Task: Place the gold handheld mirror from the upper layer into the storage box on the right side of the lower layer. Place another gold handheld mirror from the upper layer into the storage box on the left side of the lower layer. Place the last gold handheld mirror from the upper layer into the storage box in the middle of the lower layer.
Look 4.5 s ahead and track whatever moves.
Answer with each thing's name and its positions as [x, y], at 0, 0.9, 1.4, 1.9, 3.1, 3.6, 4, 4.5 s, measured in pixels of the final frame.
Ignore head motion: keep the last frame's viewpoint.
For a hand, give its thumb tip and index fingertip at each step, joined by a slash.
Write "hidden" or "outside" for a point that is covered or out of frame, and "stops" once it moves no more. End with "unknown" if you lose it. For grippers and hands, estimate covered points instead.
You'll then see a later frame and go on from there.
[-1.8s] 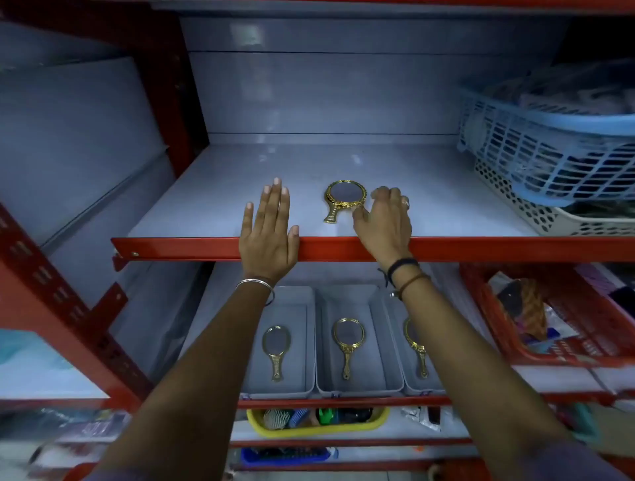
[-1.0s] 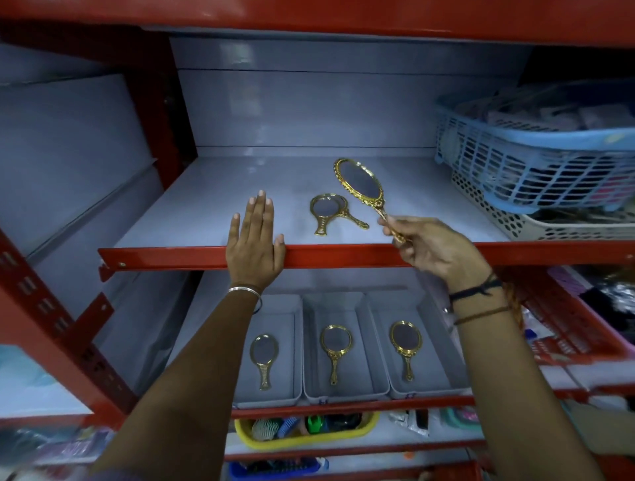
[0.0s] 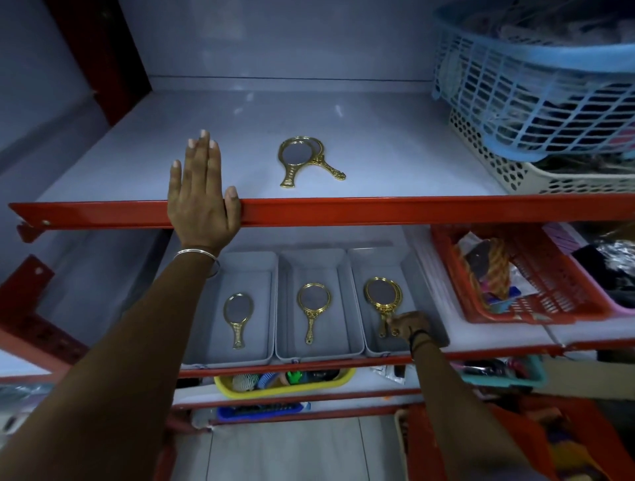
small oval gold hand mirror: [294, 160] [293, 154] [284, 143] [225, 311] [221, 318] stops
round gold hand mirror: [319, 160] [319, 160] [319, 160] [319, 160] [313, 155] [317, 129] [311, 275] [313, 304]
left hand: [228, 179]/[205, 140] [228, 185]/[208, 143] [207, 180]/[184, 135] [207, 183]/[192, 142] [204, 182]/[189, 141] stops
right hand: [388, 318]/[392, 325] [291, 174]/[305, 156] [282, 166]/[286, 175] [233, 333]/[234, 336] [324, 163]/[334, 156] [312, 155]/[313, 163] [311, 311]/[311, 306] [308, 318]/[311, 317]

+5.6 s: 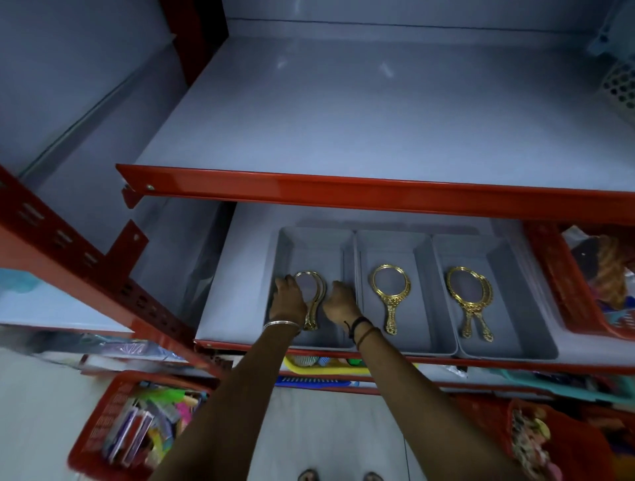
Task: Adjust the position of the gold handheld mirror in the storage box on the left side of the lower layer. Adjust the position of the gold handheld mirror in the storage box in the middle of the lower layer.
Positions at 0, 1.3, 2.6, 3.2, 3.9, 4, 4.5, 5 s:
left hand: [293, 302]/[287, 275] [296, 297]/[298, 286] [380, 292]/[370, 282] [381, 296]/[371, 286] [382, 296]/[370, 282] [382, 294]/[370, 282] [382, 295]/[370, 282] [458, 289]/[458, 287]
right hand: [329, 302]/[330, 294] [320, 300]/[320, 286] [407, 290]/[403, 284] [414, 290]/[403, 284] [415, 288]/[406, 281] [415, 288]/[406, 281] [414, 288]/[409, 280] [487, 290]/[484, 290]

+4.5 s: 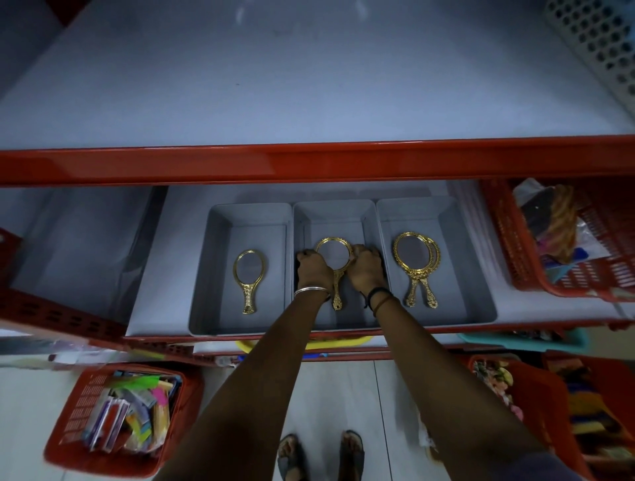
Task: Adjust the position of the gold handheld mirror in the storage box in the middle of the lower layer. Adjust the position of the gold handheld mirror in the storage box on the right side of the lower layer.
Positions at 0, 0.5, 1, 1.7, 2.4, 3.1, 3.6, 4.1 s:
left hand: [321, 270]/[311, 257] [393, 258]/[396, 256] [412, 288]/[409, 287] [414, 287]/[391, 266] [415, 270]/[395, 252] [418, 287]/[415, 288] stops
right hand: [357, 259]/[354, 251] [428, 256]/[427, 255] [430, 285]/[426, 294] [429, 282]/[431, 281] [435, 266]/[427, 260] [432, 282]/[426, 287] [436, 286]/[427, 287] [437, 284]/[429, 285]

